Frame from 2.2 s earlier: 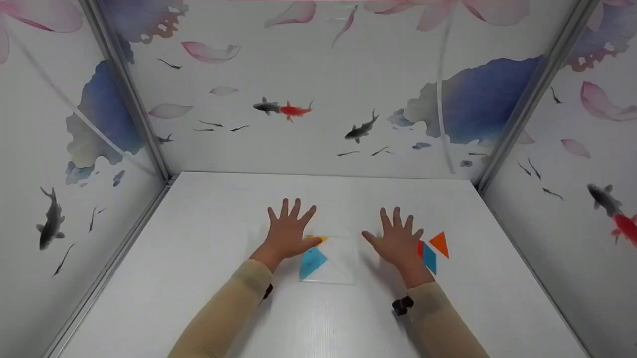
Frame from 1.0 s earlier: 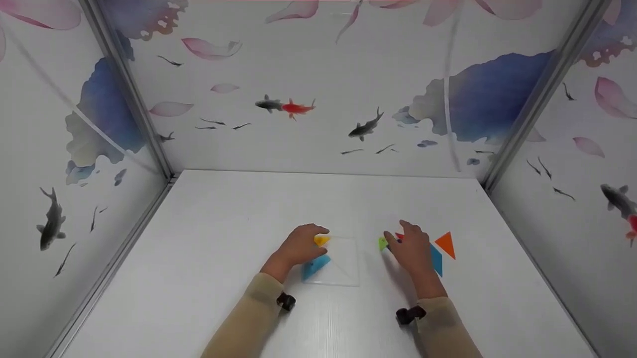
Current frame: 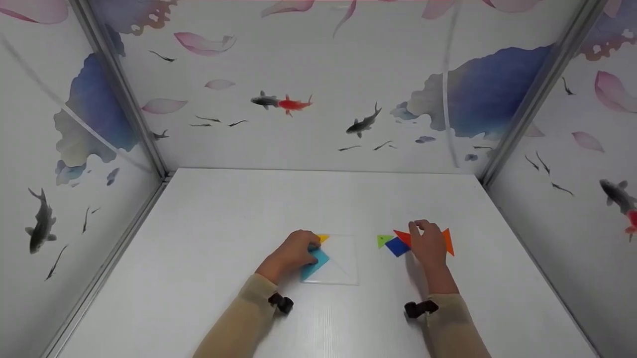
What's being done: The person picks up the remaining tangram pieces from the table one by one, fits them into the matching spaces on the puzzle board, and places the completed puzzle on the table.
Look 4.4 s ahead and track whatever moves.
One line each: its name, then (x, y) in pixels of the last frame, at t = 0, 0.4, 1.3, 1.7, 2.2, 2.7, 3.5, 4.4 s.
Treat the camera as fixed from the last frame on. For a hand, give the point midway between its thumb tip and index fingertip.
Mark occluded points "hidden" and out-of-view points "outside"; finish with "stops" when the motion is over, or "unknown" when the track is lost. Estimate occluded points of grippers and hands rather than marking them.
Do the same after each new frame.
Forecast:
right hand: (416, 223) (420, 224) (422, 233) (423, 239) (614, 207) unknown

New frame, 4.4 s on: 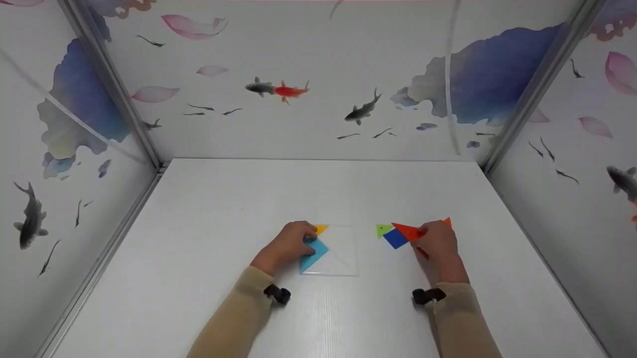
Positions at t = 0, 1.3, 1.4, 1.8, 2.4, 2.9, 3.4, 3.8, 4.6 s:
large red triangle piece: (413, 235) (411, 241) (411, 243) (411, 245) (411, 248) (411, 248) (409, 248) (409, 246) (416, 227)
right hand: (420, 236) (416, 242) (415, 243) (413, 247) (412, 248) (415, 251) (415, 252) (413, 249) (422, 225)

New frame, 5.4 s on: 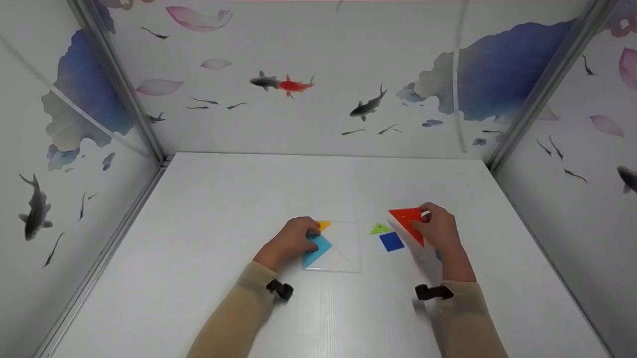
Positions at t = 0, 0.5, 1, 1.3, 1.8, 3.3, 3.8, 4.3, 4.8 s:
large red triangle piece: (410, 221) (401, 222) (392, 224) (386, 226) (373, 231) (349, 251) (347, 253) (345, 254) (343, 257)
right hand: (417, 217) (407, 219) (397, 220) (392, 222) (380, 228) (356, 245) (353, 247) stops

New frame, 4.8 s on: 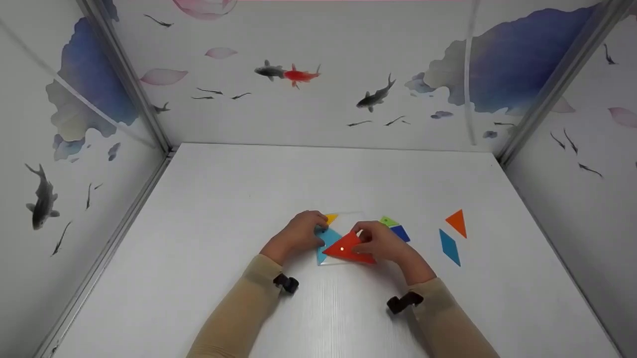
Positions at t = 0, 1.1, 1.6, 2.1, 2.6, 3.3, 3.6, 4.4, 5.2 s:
right hand: (355, 244) (352, 243) (351, 245) (351, 248) (352, 250) (353, 251) (353, 251) (355, 251) (364, 254)

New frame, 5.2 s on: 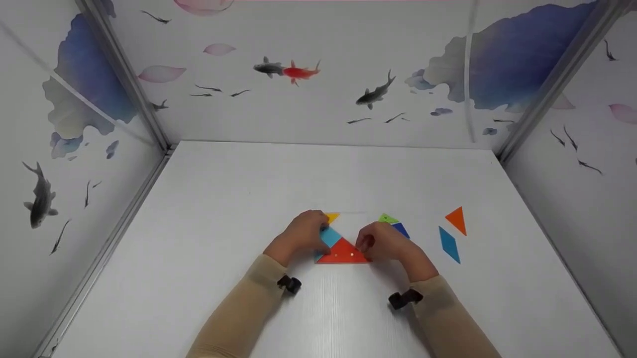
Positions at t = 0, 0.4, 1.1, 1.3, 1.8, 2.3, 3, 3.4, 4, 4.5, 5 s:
right hand: (363, 251) (366, 253) (370, 254) (373, 251) (394, 227) (411, 217) (424, 217) (430, 218) (438, 220) (445, 224) (448, 231)

